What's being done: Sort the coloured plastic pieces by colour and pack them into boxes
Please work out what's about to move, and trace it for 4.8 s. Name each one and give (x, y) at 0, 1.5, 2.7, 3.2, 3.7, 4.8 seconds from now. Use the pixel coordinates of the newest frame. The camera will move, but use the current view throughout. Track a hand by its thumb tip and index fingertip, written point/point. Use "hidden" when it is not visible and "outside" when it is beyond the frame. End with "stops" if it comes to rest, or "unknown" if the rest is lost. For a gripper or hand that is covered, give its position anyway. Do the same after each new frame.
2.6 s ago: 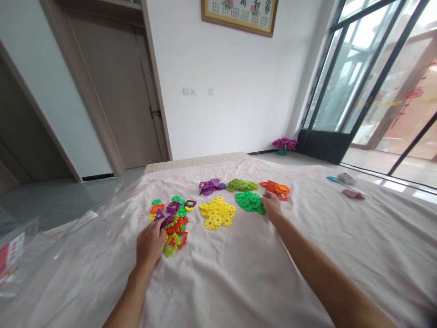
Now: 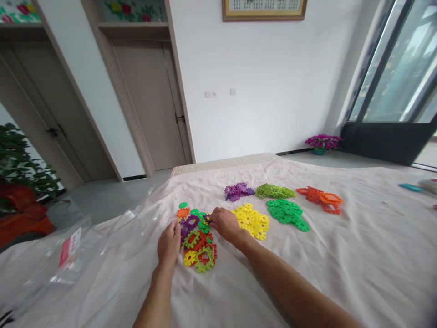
purple toothed frame piece: (208, 219) (228, 200) hidden hidden hidden hidden
yellow snowflake disc: hidden (209, 217) (215, 218) (220, 213) (230, 214) hidden
green snowflake disc: hidden (208, 224) (208, 224) (208, 224) (208, 224) (263, 196)
right hand: (211, 223)/(210, 223) (232, 205)/(228, 204) (216, 220)/(215, 219) (224, 210)/(222, 211) (234, 206)/(232, 207) (267, 197)/(263, 193)

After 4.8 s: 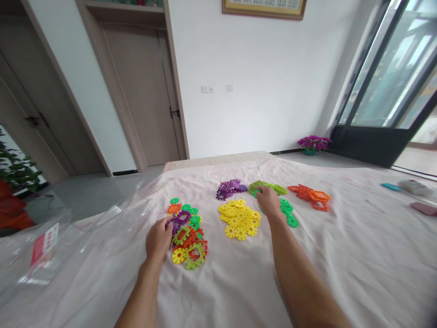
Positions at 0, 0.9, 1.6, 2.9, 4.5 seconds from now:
orange toothed frame piece: (199, 234) (195, 234) (197, 219) (294, 188) hidden
right hand: (259, 194)/(255, 189) (190, 240)/(197, 232) (204, 215)/(202, 214) (290, 189)/(292, 185) (243, 192)/(242, 189)

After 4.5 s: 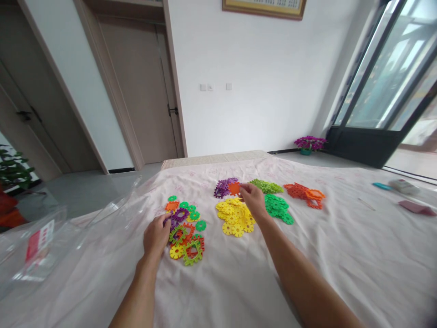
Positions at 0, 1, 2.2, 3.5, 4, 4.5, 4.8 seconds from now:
solid orange square piece: (234, 188) (299, 197) (299, 197) hidden hidden hidden hidden
green snowflake disc: (201, 225) (201, 225) (263, 197) hidden hidden hidden hidden
green snowflake disc: hidden hidden hidden (196, 238) (243, 201) hidden hidden
orange toothed ring: (197, 244) (197, 244) (197, 244) (197, 244) (197, 244) (197, 244) (191, 255)
right hand: (241, 190)/(239, 187) (223, 204)/(220, 202) (261, 195)/(263, 190) (199, 242)/(198, 233) (248, 199)/(245, 198) (229, 205)/(225, 203) (199, 246)/(197, 242)

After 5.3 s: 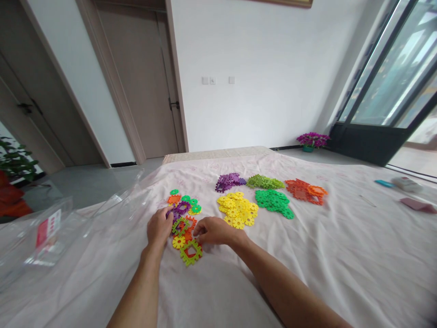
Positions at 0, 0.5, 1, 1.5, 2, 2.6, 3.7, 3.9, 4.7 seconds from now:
orange toothed ring: (194, 247) (193, 249) (197, 227) (262, 185) (294, 185) hidden hidden hidden hidden
lime square frame piece: (191, 252) (191, 252) (191, 252) (191, 252) (191, 252) (192, 260) (257, 180) hidden hidden
right hand: (200, 241)/(195, 237) (200, 246)/(195, 241) (202, 226)/(200, 223) (263, 188)/(264, 185) (285, 188)/(292, 187) (193, 257)/(193, 243) (255, 185)/(258, 182) (247, 187)/(248, 182) (191, 232)/(187, 216)

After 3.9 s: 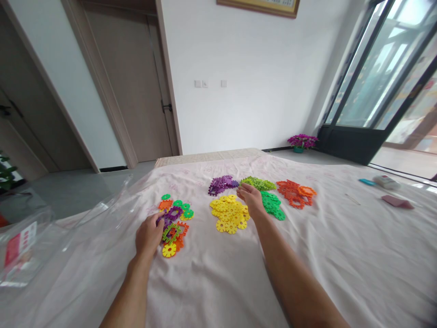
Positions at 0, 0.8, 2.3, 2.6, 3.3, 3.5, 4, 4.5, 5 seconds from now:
orange square frame piece: (180, 230) (182, 228) (274, 183) hidden hidden hidden hidden hidden hidden
green snowflake disc: (188, 213) (188, 213) (188, 213) (188, 213) (187, 212) (190, 220) (191, 219) (207, 204) (261, 193)
right hand: (239, 190)/(240, 184) (181, 239)/(178, 222) (270, 187)/(275, 187) unknown

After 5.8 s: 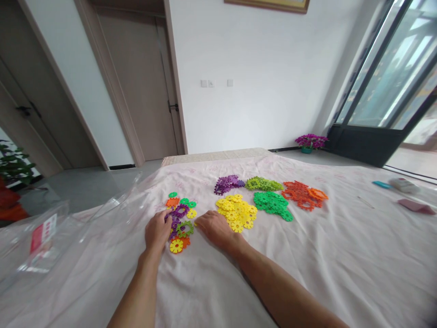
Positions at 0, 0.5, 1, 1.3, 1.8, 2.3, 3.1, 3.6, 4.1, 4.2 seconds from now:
yellow snowflake disc: (197, 223) (223, 201) hidden hidden hidden hidden hidden hidden hidden hidden
lime toothed ring: (185, 229) (185, 229) (185, 229) (187, 231) (228, 188) (252, 177) (260, 168) stops
right hand: (199, 227)/(200, 228) (227, 199)/(223, 197) (190, 237)/(185, 225) (188, 241)/(187, 233) (232, 190)/(229, 189) (252, 188)/(254, 183) (213, 212)/(202, 210) (186, 243)/(182, 233) (176, 256)/(177, 249) (178, 252)/(178, 250)

